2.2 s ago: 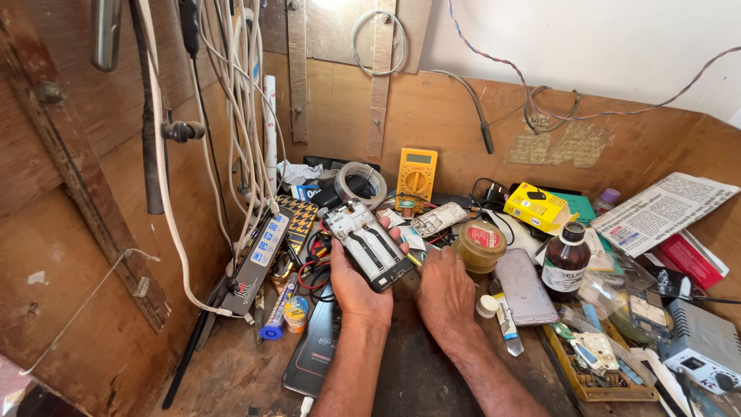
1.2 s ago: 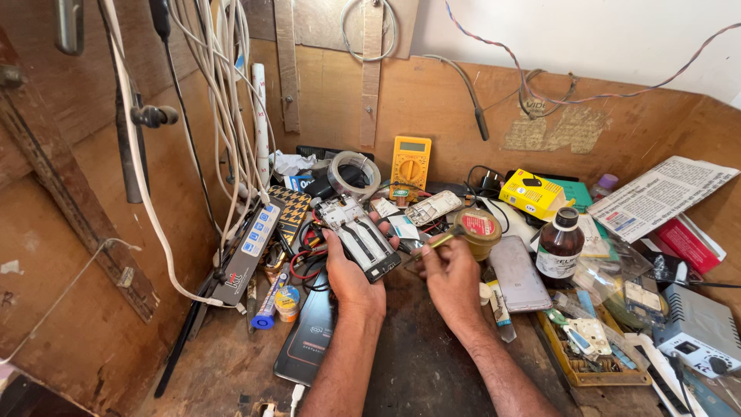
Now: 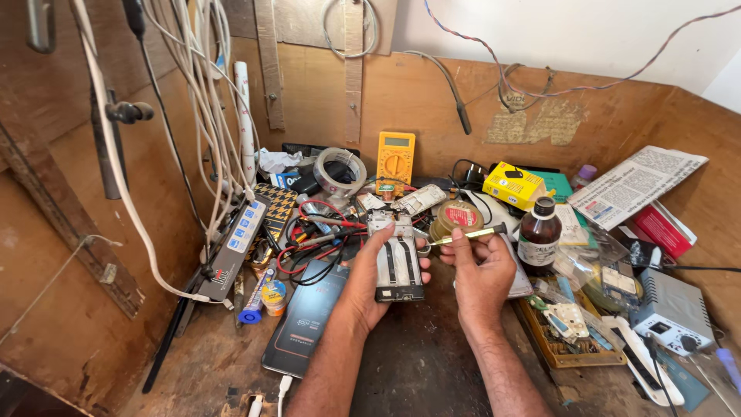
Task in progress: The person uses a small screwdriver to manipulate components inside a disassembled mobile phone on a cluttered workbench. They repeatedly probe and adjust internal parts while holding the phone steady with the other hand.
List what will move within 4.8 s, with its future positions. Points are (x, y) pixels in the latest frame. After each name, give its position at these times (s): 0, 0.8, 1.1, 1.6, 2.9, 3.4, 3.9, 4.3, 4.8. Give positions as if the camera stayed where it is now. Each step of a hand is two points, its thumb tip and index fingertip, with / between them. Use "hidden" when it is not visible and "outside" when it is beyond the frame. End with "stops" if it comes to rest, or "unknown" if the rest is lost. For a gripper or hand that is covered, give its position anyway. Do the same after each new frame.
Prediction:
disassembled mobile phone: (395, 257) (402, 269) (382, 252) (373, 236) (377, 241) stops
small yellow-green screwdriver: (465, 236) (478, 236) (474, 233) (441, 237) (418, 245) (418, 245) (420, 242) (433, 237) (417, 265)
left hand: (388, 226)/(416, 236) (389, 227)/(418, 253) (356, 231)/(391, 224) (339, 222)/(377, 207) (343, 228)/(381, 214) (345, 228)/(382, 215) (349, 232)/(382, 221) (350, 229)/(387, 223) (354, 227)/(393, 227)
right hand: (458, 231)/(460, 232) (467, 232)/(472, 232) (462, 234)/(497, 213) (429, 243)/(470, 209) (410, 252)/(426, 214) (406, 250)/(428, 212) (412, 251)/(431, 210) (424, 244)/(442, 215) (420, 268)/(438, 264)

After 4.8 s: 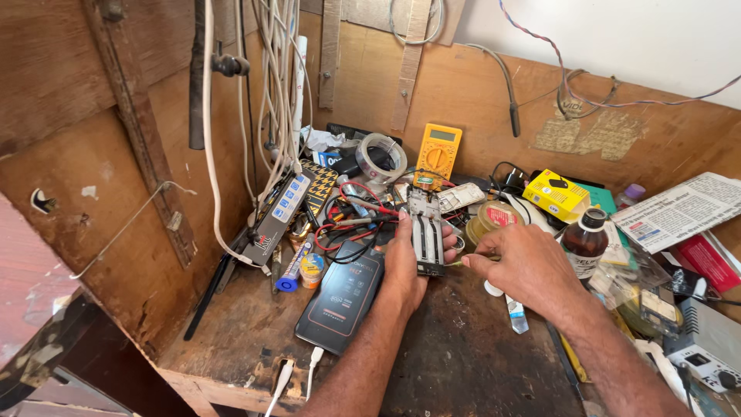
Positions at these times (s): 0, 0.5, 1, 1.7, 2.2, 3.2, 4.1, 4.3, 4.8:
small yellow-green screwdriver: (463, 262) (453, 264) (480, 253) (476, 245) (480, 245) (486, 244) (494, 244) (498, 244) (499, 246)
left hand: (400, 215)/(438, 221) (398, 215)/(438, 226) (396, 218)/(438, 219) (393, 223)/(434, 220) (398, 223)/(437, 221) (397, 223)/(438, 220) (395, 225)/(434, 218) (395, 224)/(434, 217) (432, 216)/(444, 214)
right hand: (467, 265)/(485, 264) (459, 271)/(462, 263) (476, 260)/(477, 240) (470, 248)/(493, 212) (479, 245)/(503, 215) (486, 244)/(514, 213) (490, 246)/(527, 213) (493, 247)/(533, 215) (491, 255)/(523, 218)

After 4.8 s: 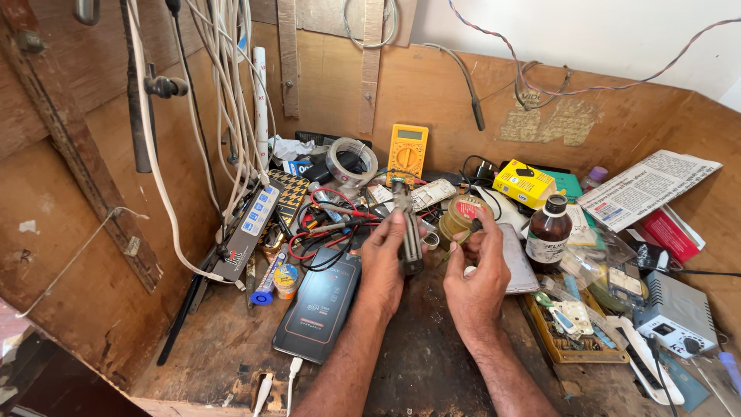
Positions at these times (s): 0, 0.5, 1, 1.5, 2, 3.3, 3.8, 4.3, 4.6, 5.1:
disassembled mobile phone: (408, 229) (421, 231) (412, 230) (400, 233) (402, 235) (396, 236) stops
small yellow-green screwdriver: (462, 237) (468, 238) (466, 239) (463, 241) (440, 244) (426, 247) (416, 250) stops
left hand: (396, 215)/(410, 212) (448, 240)/(427, 205) (435, 232)/(421, 206) (372, 216)/(405, 209) (371, 222)/(406, 212) (366, 225)/(402, 216) stops
right hand: (456, 247)/(481, 208) (462, 246)/(487, 208) (461, 245)/(486, 210) (464, 240)/(498, 210) (439, 245)/(470, 210) (419, 254)/(448, 217) (408, 259)/(434, 224) stops

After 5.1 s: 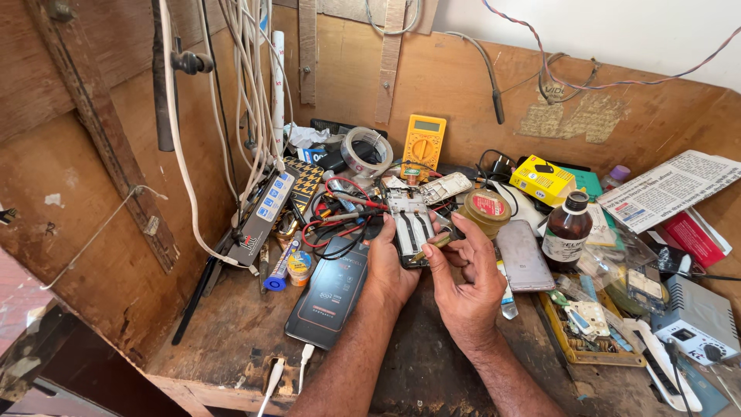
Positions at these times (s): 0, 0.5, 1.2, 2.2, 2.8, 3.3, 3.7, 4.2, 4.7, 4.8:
right hand: (430, 249)/(456, 216) (426, 250)/(446, 214) (419, 252)/(437, 213) (434, 241)/(451, 204) (437, 238)/(452, 209) (446, 238)/(458, 205) (436, 242)/(460, 205) (437, 240)/(457, 205) (440, 240)/(462, 201) (432, 240)/(457, 201)

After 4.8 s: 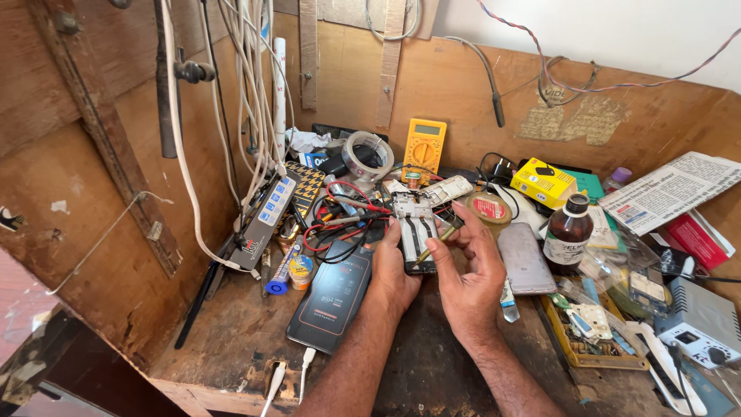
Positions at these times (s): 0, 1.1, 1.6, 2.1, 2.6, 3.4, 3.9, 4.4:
disassembled mobile phone: (417, 233) (393, 216) (394, 215) (403, 224) stops
small yellow-green screwdriver: (437, 243) (465, 222) (475, 227) (473, 233) (460, 235) (461, 236) (454, 237) (447, 237)
left hand: (391, 220)/(420, 213) (411, 209)/(391, 189) (415, 208)/(392, 188) (375, 210)/(397, 198) stops
right hand: (433, 244)/(457, 205) (462, 225)/(480, 200) (471, 230)/(496, 191) (475, 233)/(502, 206) (459, 239)/(482, 208) (462, 238)/(485, 206) (443, 241)/(470, 209) (441, 245)/(459, 210)

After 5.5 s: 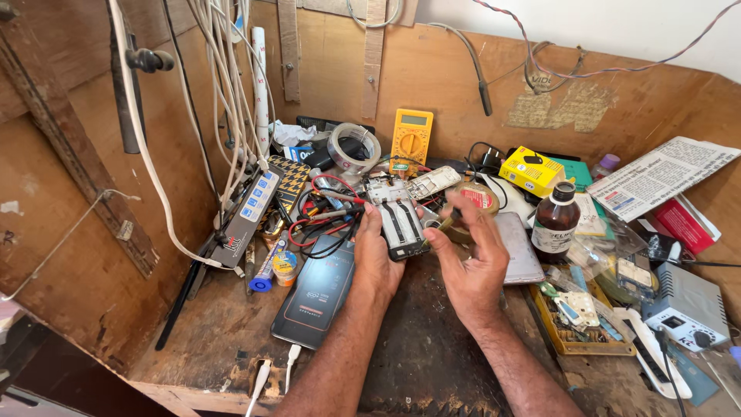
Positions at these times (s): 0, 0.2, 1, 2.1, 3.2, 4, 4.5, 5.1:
small yellow-green screwdriver: (440, 228) (438, 232) (442, 230) (443, 227) (465, 223) (450, 228) stops
right hand: (430, 233)/(452, 196) (442, 228)/(453, 195) (448, 226)/(458, 192) (446, 225)/(460, 190) (465, 223)/(494, 188) (445, 228)/(463, 199) (455, 225)/(480, 190) (450, 225)/(473, 192)

